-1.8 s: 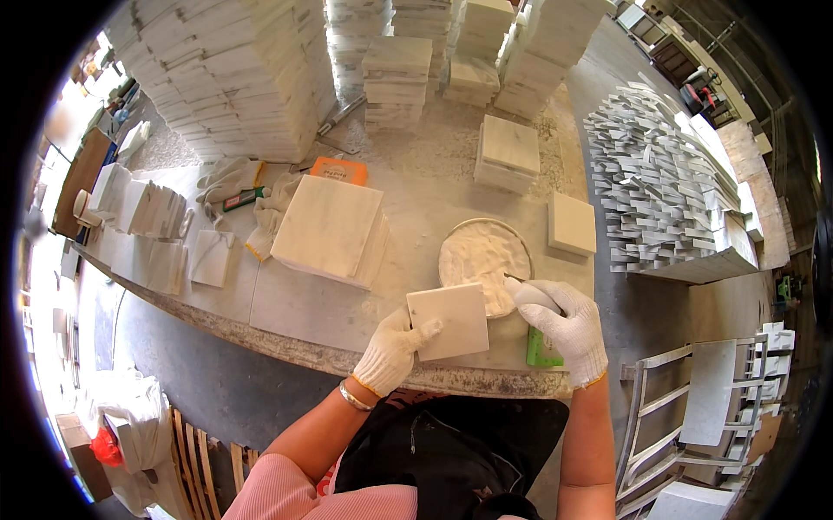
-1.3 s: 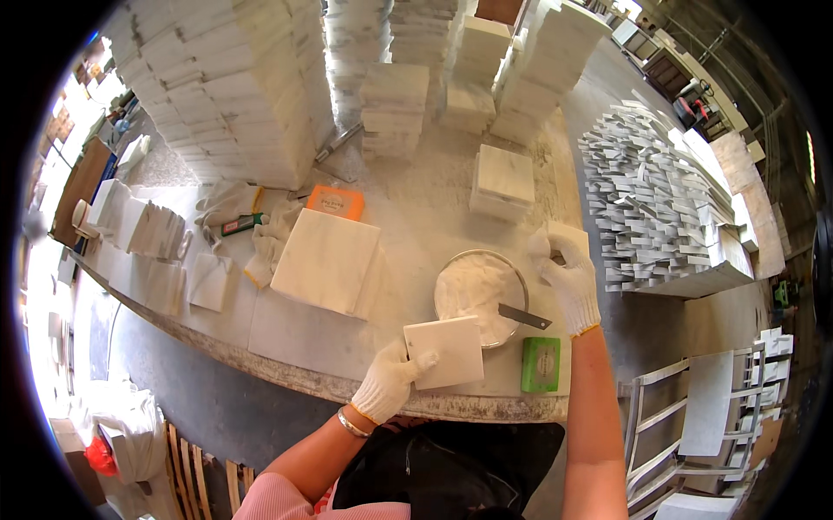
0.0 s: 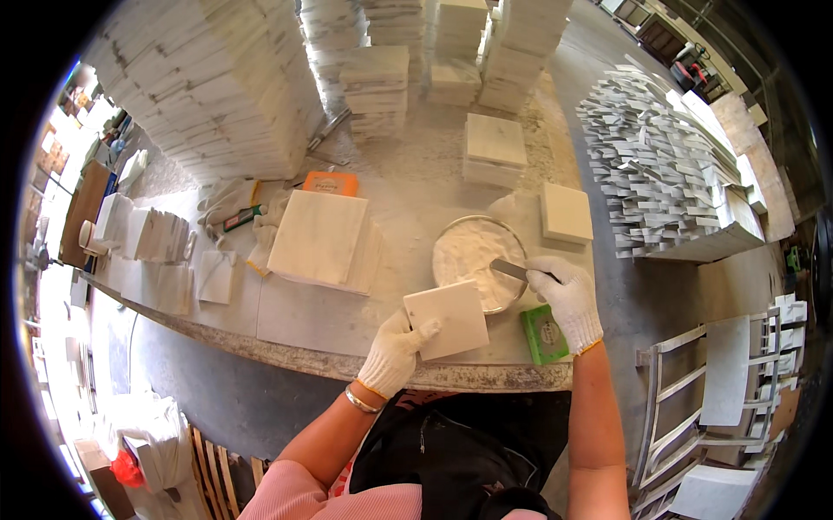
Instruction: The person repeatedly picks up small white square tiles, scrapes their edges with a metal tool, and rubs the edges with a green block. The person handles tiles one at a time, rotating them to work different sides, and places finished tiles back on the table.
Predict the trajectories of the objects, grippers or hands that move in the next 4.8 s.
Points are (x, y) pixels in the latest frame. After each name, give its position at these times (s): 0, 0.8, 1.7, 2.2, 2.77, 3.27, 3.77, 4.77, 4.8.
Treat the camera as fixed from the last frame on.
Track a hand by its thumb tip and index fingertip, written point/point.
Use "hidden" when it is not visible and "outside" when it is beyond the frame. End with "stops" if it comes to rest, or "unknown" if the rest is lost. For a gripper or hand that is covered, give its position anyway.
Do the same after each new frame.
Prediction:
dark metal scraper blade: (512, 270) (505, 283) (501, 285) (519, 272) (521, 263) stops
small translucent glue bottle: (505, 208) (505, 208) (505, 208) (505, 208) (504, 206) (539, 263) (521, 295) stops
right hand: (535, 274)/(530, 267) (527, 294)/(525, 283) (528, 297)/(526, 284) (542, 279)/(538, 270) (505, 225)/(500, 211) (538, 281)/(539, 254) (519, 310)/(522, 287) (522, 304)/(521, 284) (523, 303)/(522, 283)

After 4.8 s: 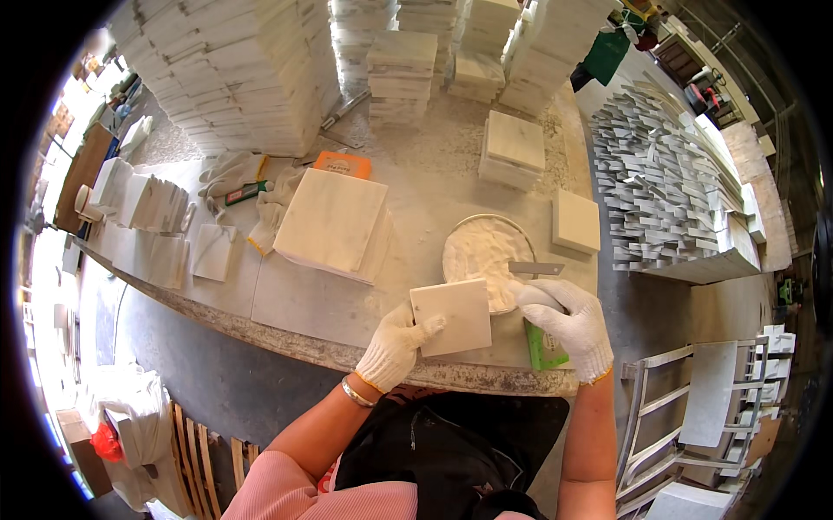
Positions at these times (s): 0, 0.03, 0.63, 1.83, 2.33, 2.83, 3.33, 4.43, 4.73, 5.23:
small white square tile: (450, 317) (451, 317) (451, 319) (426, 326) (368, 351) (369, 336) stops
dark metal scraper blade: (534, 268) (534, 268) (534, 268) (534, 271) (443, 308) (484, 279) (466, 255) (542, 252) (566, 260) (537, 233)
small translucent glue bottle: (532, 298) (533, 296) (542, 208) (533, 213) stops
left hand: (441, 319)/(444, 300) (441, 319)/(444, 300) (439, 319)/(442, 303) (408, 326)/(416, 303) (350, 354)/(359, 323) (349, 337)/(360, 309) (354, 336)/(364, 308) stops
right hand: (529, 308)/(529, 287) (530, 308)/(530, 287) (545, 221)/(544, 207) (546, 282)/(546, 282) (459, 300)/(454, 314) (497, 283)/(488, 290) (485, 260)/(476, 266) (549, 270)/(539, 262) (573, 277)/(567, 272) (551, 243)/(553, 237)

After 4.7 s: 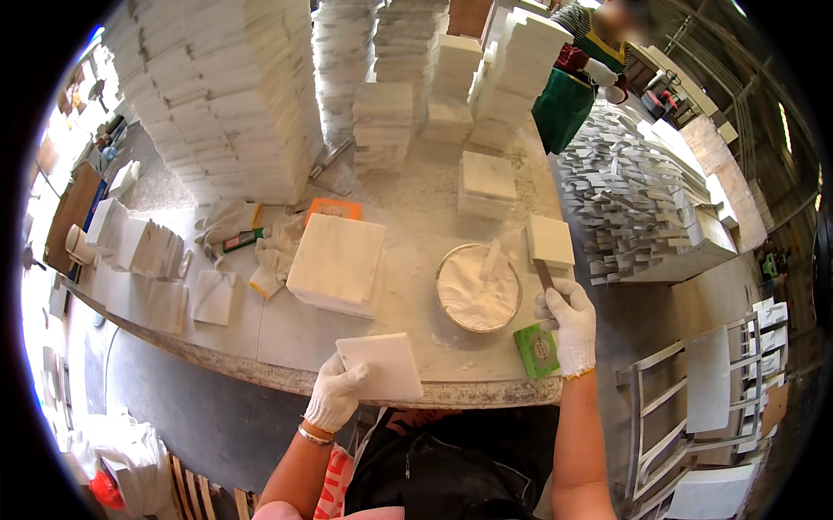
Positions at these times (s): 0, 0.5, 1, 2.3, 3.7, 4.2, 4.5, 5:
dark metal scraper blade: (544, 276) (515, 257) (521, 269) (510, 266) hidden hidden hidden (519, 309)
powder-dusted metal blade: (489, 260) (489, 260) (489, 260) (489, 260) (489, 260) (486, 270) (484, 267) (514, 259)
right hand: (553, 291)/(547, 288) (529, 265)/(530, 259) (531, 281)/(531, 268) (508, 270)/(513, 271) (486, 272)/(493, 273) (500, 285)/(506, 284) (501, 282)/(508, 278) (528, 255)/(528, 252)

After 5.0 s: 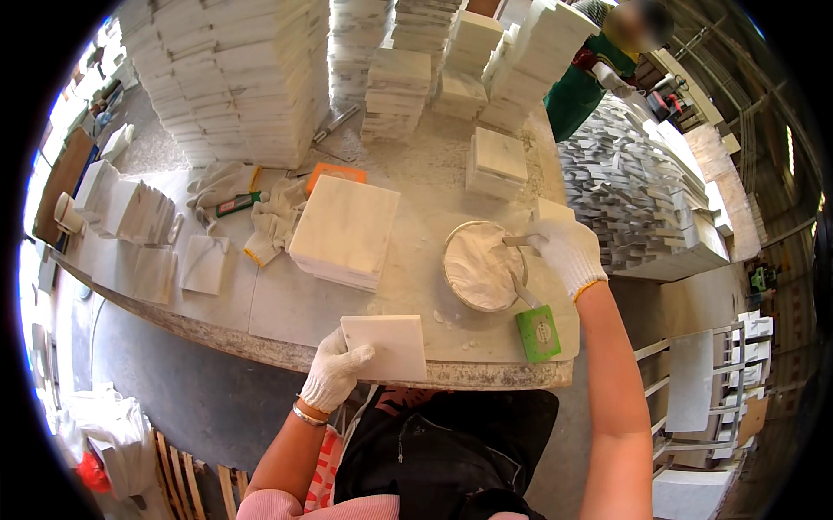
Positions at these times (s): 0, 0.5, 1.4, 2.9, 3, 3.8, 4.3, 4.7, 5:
small white square tile: (384, 347) (383, 345) (442, 360) (520, 348) (525, 345) (549, 333) stops
dark metal scraper blade: (525, 291) (525, 291) (535, 299) (574, 369) (574, 370) (570, 352) (568, 351) (565, 351) (552, 345)
left hand: (369, 349)/(374, 325) (369, 348)/(373, 324) (427, 359)/(430, 335) (527, 341)/(525, 329) (533, 338)/(531, 324) (531, 361)/(548, 319) stops
right hand: (535, 237)/(535, 234) (546, 263)/(556, 243) (544, 315)/(546, 299) (578, 378)/(571, 377) (577, 380)/(570, 378) (577, 365)/(578, 351) (574, 365)/(576, 352) (566, 370)/(570, 351) (557, 365)/(559, 350)

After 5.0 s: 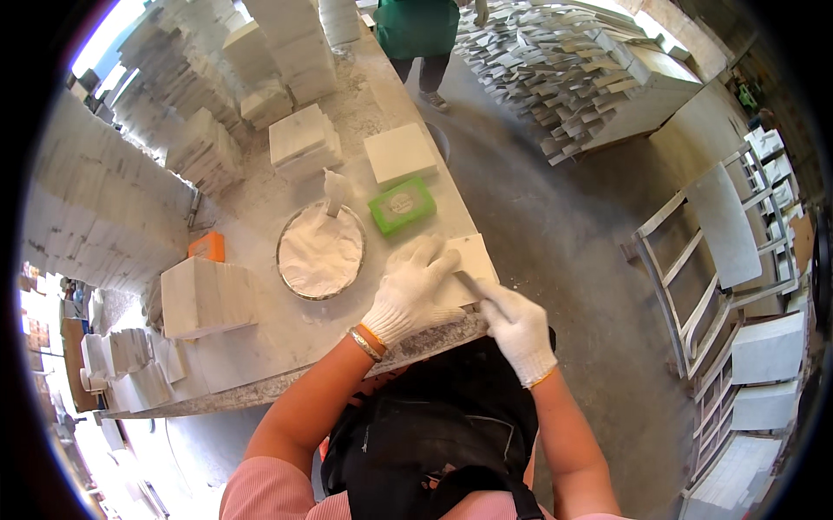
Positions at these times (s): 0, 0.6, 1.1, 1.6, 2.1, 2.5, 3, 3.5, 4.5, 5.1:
small white square tile: (458, 270) (456, 273) (457, 264) (454, 270) (457, 270) (459, 269) (460, 268) (462, 269) (457, 268) (469, 256)
dark metal scraper blade: (469, 283) (491, 275) (483, 275) (486, 276) (457, 295) (522, 315) (529, 312) (522, 311) (484, 277) (524, 288)
left hand: (456, 308)/(453, 254) (457, 309)/(453, 256) (460, 301)/(456, 249) (458, 308)/(453, 254) (457, 301)/(452, 250) (471, 326)/(472, 277) (480, 306)/(475, 249) (467, 348)/(484, 302) (460, 307)/(450, 250) (477, 295)/(441, 207)
right hand: (488, 303)/(482, 285) (505, 289)/(500, 272) (501, 298)/(495, 282) (499, 292)/(494, 275) (477, 307)/(472, 290) (528, 328)/(531, 303) (526, 337)/(534, 308) (523, 334)/(526, 308) (500, 293)/(495, 277) (531, 311)/(526, 295)

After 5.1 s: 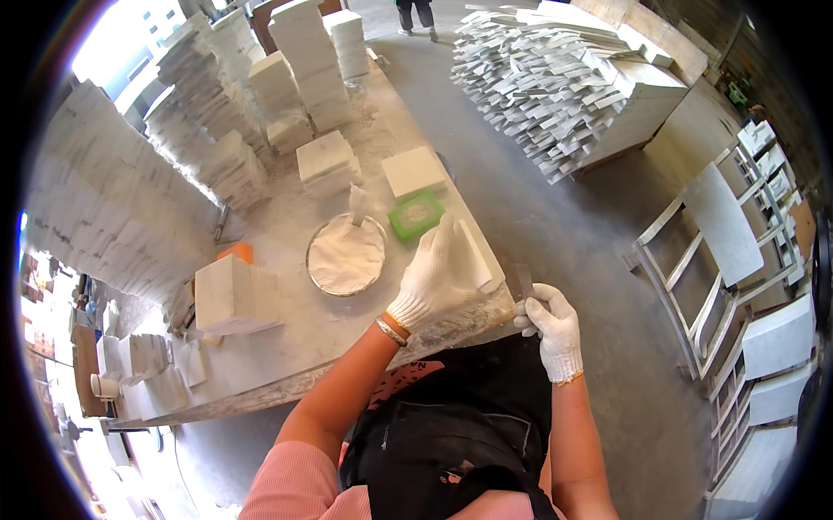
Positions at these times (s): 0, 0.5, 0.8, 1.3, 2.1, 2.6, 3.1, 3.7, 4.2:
small white square tile: (474, 256) (452, 267) (451, 267) (454, 267) (445, 272) (447, 274) stops
dark metal scraper blade: (525, 282) (452, 260) (442, 267) (442, 272) (452, 276) (453, 277) (459, 267) (469, 266) (476, 261)
left hand: (483, 291)/(446, 215) (471, 308)/(422, 226) (473, 306)/(424, 226) (459, 283)/(432, 237) (465, 299)/(410, 228) (461, 293)/(432, 254) (458, 293)/(425, 262) stops
right hand: (532, 301)/(527, 289) (477, 271)/(467, 254) (469, 275)/(458, 258) (469, 278)/(459, 264) (476, 289)/(467, 271) (478, 288)/(470, 271) (481, 287)/(476, 267) (485, 289)/(482, 268) (488, 288)/(488, 265)

